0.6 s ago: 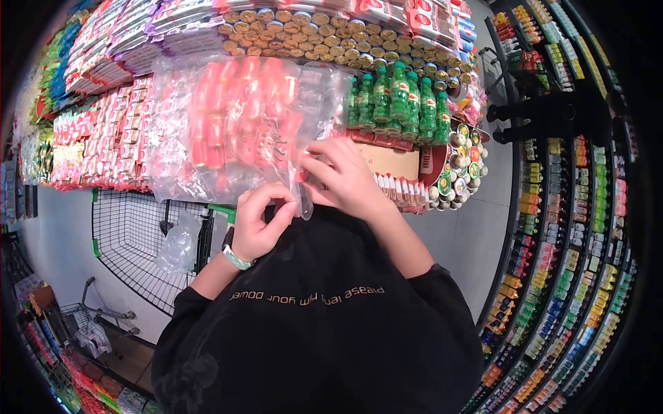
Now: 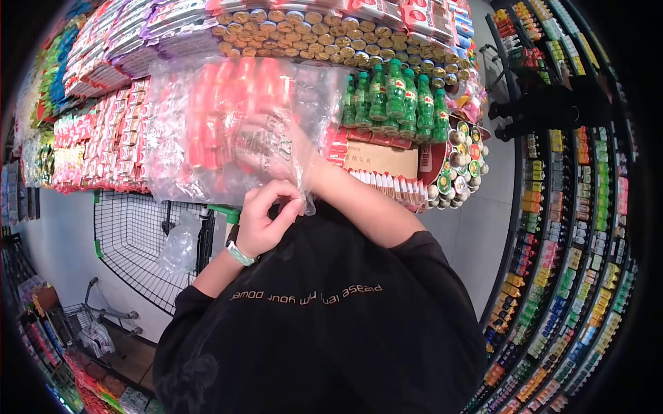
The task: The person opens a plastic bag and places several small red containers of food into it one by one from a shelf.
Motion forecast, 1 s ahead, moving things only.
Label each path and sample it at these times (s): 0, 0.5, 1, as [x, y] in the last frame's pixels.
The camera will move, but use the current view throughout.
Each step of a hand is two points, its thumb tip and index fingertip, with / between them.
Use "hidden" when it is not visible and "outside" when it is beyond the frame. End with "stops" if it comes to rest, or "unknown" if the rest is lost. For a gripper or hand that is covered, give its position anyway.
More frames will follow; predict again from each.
right hand: [259, 169]/[241, 157] [252, 162]/[236, 140] [273, 165]/[263, 143]

